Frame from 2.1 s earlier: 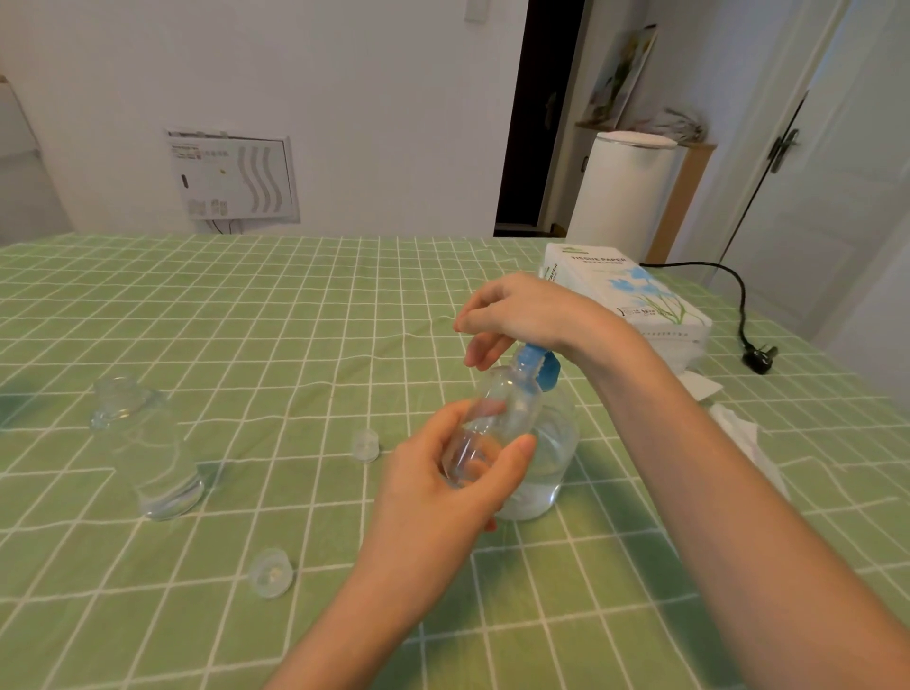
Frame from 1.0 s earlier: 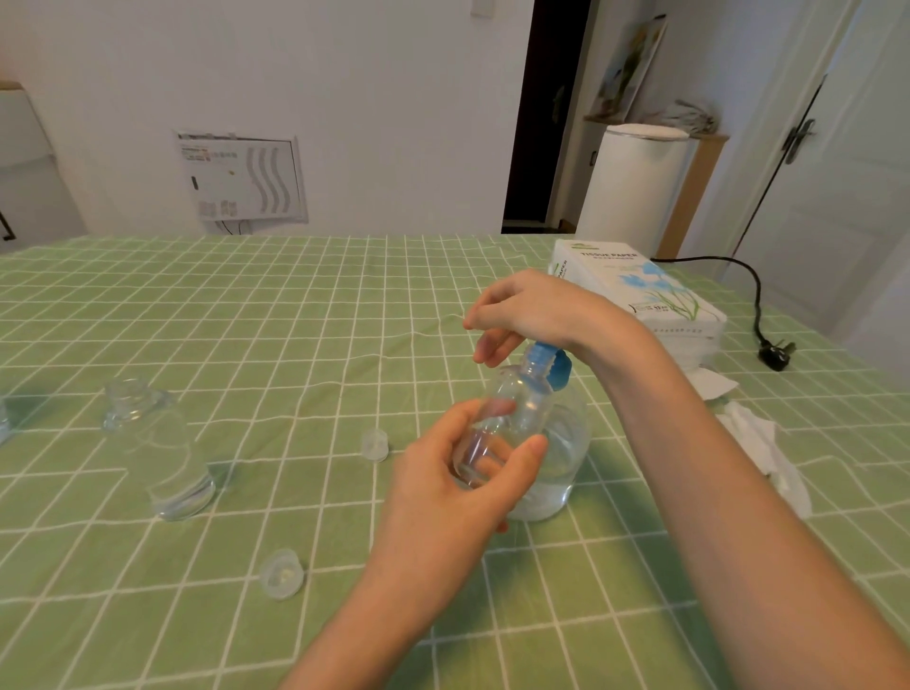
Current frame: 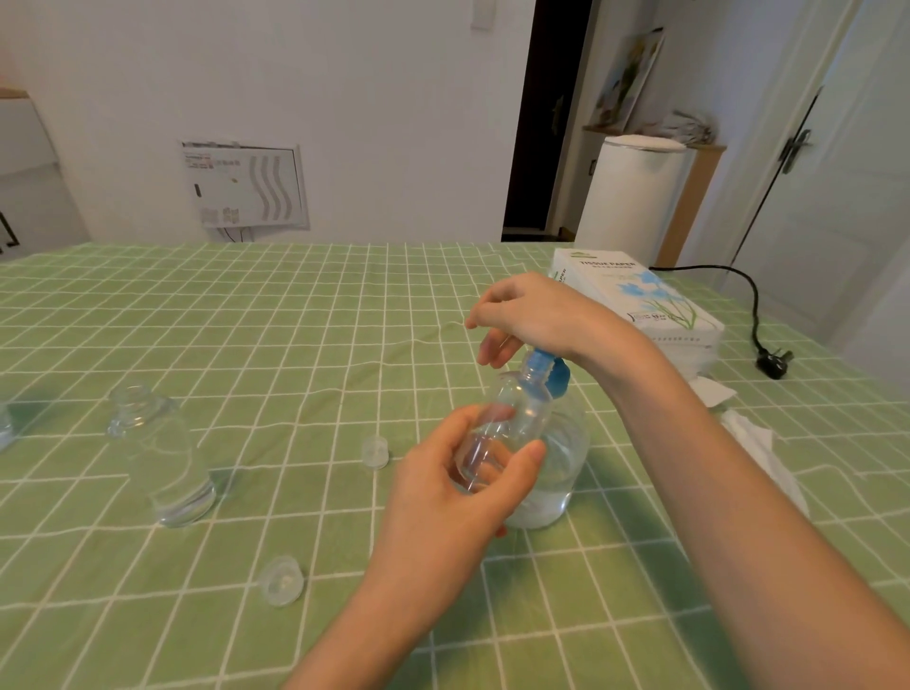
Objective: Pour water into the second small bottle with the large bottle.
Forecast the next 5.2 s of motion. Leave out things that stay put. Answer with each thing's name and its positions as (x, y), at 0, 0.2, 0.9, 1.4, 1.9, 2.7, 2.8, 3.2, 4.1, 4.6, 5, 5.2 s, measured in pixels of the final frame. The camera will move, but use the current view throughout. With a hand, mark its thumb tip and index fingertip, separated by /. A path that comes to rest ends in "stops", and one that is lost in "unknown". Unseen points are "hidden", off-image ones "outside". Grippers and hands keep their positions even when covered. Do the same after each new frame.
right hand: (468, 318)/(465, 329) (471, 299)/(466, 305) (469, 324)/(467, 332) (472, 320)/(466, 325) (472, 311)/(469, 318) (463, 312)/(468, 321) (463, 306)/(468, 318) (473, 331)/(466, 335) (467, 339)/(464, 341) (468, 318)/(467, 321) (469, 330)/(467, 336) (476, 305)/(476, 314)

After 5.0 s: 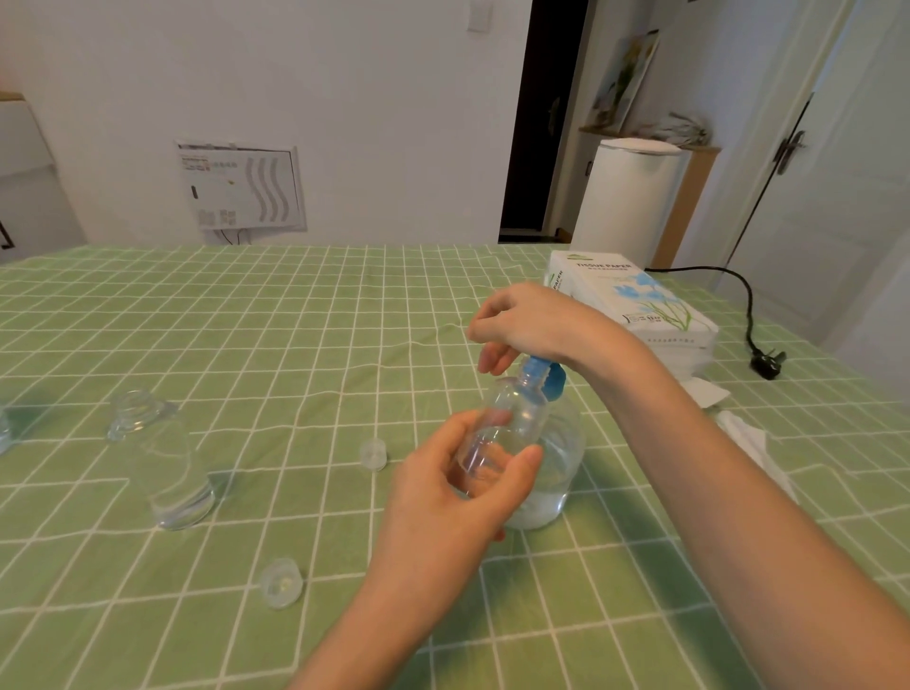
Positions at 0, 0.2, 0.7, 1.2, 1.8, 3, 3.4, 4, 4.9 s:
right hand: (465, 333)/(464, 339) (472, 308)/(472, 317) (468, 335)/(469, 339) (469, 320)/(472, 328) (472, 314)/(471, 322) (468, 321)/(465, 324) (468, 331)/(465, 337) (469, 320)/(467, 329) (469, 316)/(468, 324)

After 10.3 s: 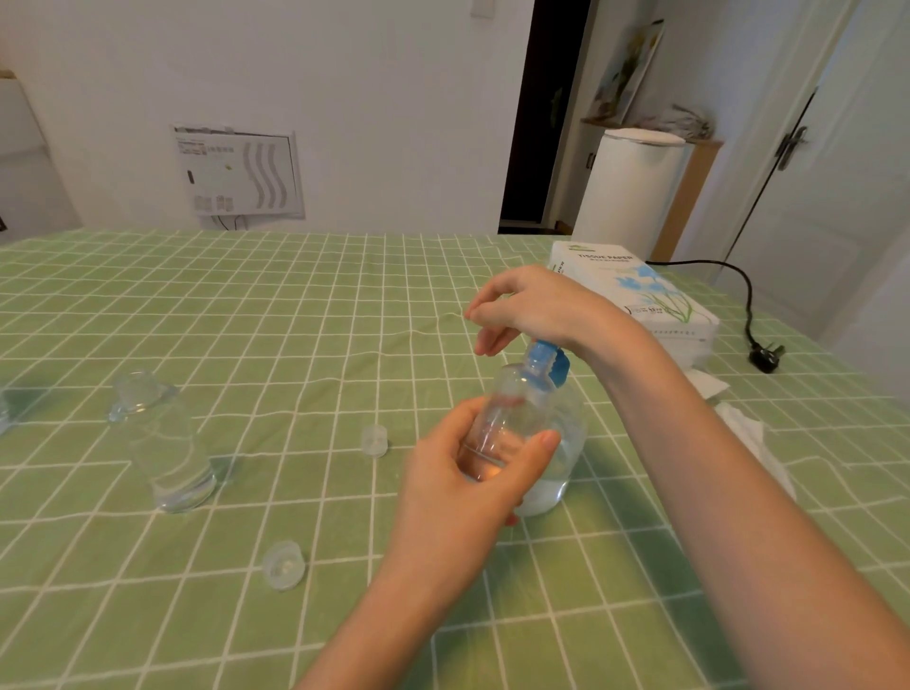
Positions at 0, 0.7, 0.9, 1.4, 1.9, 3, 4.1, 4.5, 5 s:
left hand: (561, 439)/(546, 407) (568, 435)/(554, 398) (562, 437)/(548, 409) (569, 437)/(554, 401) (563, 443)/(547, 407) (570, 430)/(555, 396) (567, 437)/(552, 402) (560, 430)/(547, 401) (562, 424)/(548, 388)
right hand: (472, 318)/(465, 325) (468, 307)/(462, 315) (470, 321)/(462, 328) (469, 300)/(464, 302) (470, 318)/(465, 320) (467, 299)/(467, 300) (472, 296)/(464, 311) (476, 290)/(469, 306) (482, 279)/(479, 310)

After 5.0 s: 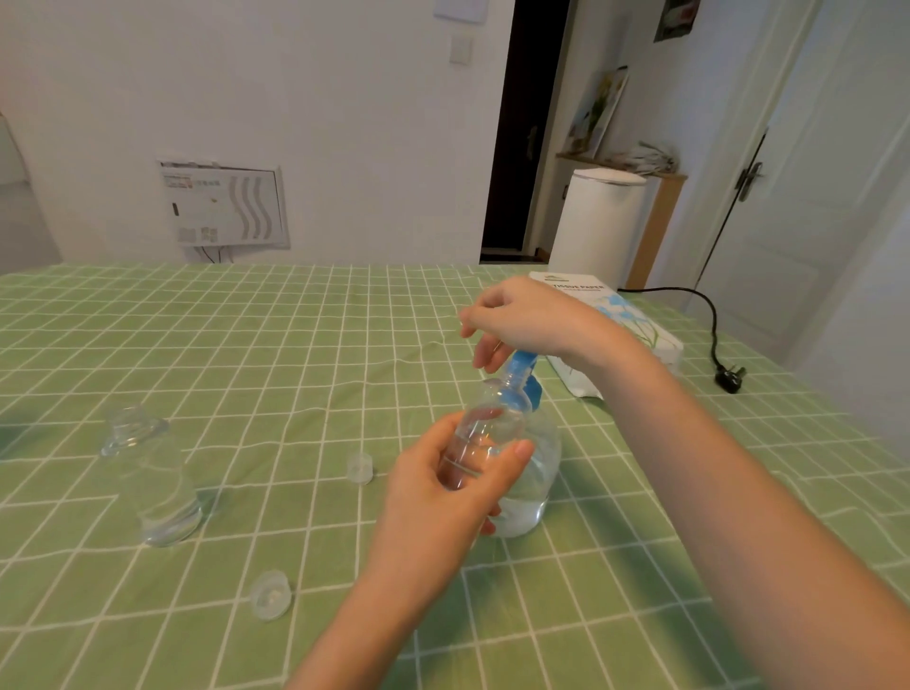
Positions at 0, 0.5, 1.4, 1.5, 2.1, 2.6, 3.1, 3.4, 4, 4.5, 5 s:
left hand: (534, 446)/(521, 414) (531, 446)/(521, 421) (538, 450)/(526, 417) (537, 451)/(526, 418) (533, 453)/(523, 425) (535, 457)/(522, 431) (537, 453)/(528, 428) (539, 455)/(525, 429) (535, 457)/(525, 425) (531, 459)/(519, 436) (535, 454)/(523, 428)
right hand: (460, 313)/(458, 341) (455, 299)/(455, 364) (464, 332)/(457, 369) (465, 334)/(453, 373) (470, 335)/(457, 355) (466, 343)/(454, 370) (464, 331)/(466, 358) (469, 337)/(454, 364) (459, 334)/(458, 359) (458, 353)/(453, 372) (457, 350)/(452, 363)

